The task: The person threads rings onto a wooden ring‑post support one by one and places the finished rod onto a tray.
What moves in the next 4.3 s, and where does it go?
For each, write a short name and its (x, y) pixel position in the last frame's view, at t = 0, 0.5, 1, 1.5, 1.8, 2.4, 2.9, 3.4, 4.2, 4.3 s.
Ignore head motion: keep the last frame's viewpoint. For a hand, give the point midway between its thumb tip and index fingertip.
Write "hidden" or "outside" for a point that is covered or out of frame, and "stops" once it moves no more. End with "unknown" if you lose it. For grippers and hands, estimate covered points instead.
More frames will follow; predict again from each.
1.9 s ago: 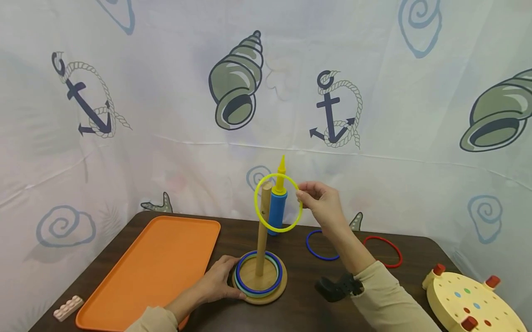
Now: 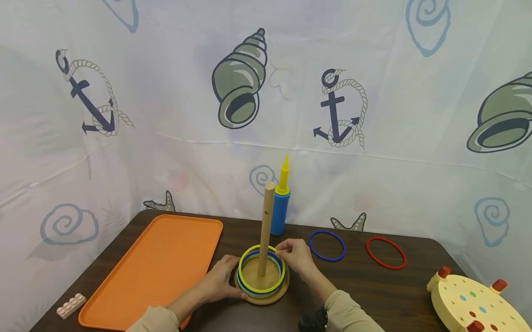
right hand: (269, 253) (270, 253) (269, 254) (270, 254) (281, 249) (317, 243) (338, 241) (338, 245) stops

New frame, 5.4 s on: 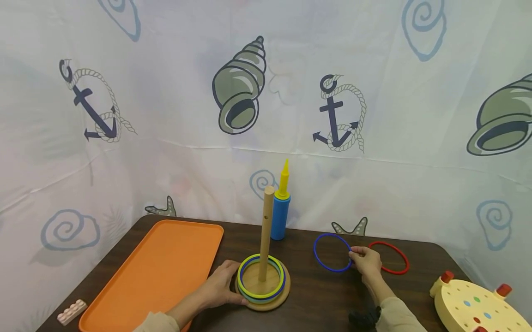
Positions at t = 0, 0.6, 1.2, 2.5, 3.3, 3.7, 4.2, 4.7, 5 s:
blue ring: (333, 253) (331, 240) (312, 217) (268, 224) (261, 267) (261, 270) stops
right hand: (344, 252) (341, 238) (321, 213) (279, 215) (270, 252) (269, 255) (269, 257) stops

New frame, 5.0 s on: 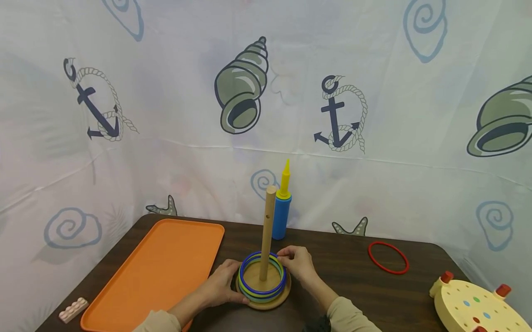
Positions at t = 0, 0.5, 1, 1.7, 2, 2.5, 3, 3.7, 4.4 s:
right hand: (271, 258) (279, 253) (317, 245) (386, 248) (397, 252) (402, 257) stops

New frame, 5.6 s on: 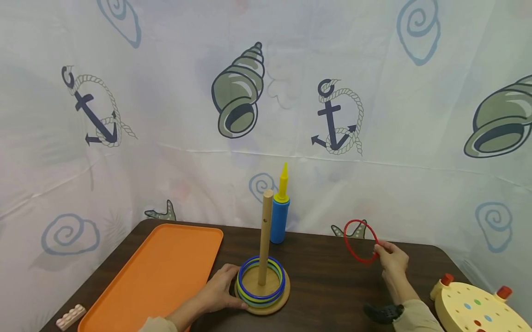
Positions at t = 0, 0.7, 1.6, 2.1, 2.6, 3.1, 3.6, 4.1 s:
red ring: (362, 241) (322, 210) (271, 216) (267, 246) (263, 272) (263, 274) stops
right hand: (367, 244) (326, 203) (279, 202) (272, 230) (267, 251) (266, 254) stops

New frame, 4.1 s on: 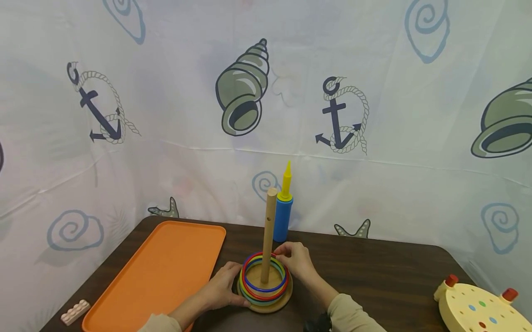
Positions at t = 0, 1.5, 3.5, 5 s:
yellow ring: (263, 278) (263, 278) (311, 275) (305, 282)
blue ring: (265, 272) (265, 272) (312, 271) (305, 274)
red ring: (265, 276) (264, 277) (312, 276) (306, 279)
wooden ring post with round base: (267, 260) (266, 260) (318, 258) (310, 260)
orange tray: (160, 276) (160, 276) (181, 288) (298, 300)
left hand: (244, 285) (220, 275) (135, 276) (249, 291)
right hand: (269, 255) (258, 250) (311, 246) (302, 249)

